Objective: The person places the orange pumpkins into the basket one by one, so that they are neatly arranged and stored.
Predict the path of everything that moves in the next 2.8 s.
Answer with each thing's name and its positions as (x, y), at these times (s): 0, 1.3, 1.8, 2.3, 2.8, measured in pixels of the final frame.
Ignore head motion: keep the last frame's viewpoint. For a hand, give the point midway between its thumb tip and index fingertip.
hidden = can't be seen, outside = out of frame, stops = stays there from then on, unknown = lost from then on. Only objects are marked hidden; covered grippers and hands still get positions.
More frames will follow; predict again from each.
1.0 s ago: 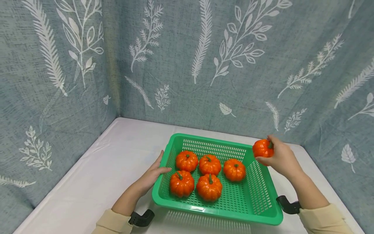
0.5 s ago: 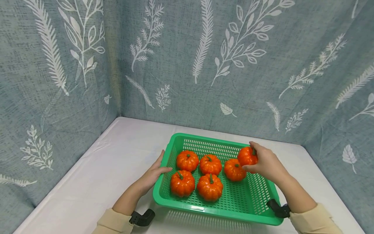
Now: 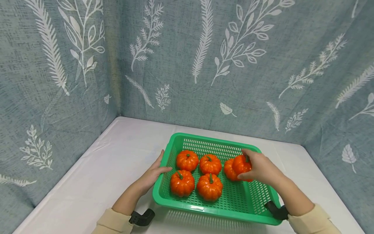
orange pumpkin: (243, 166) (234, 189) (233, 191) (236, 194) (240, 197)
right hand: (230, 162) (221, 189) (221, 192) (224, 193) (222, 190)

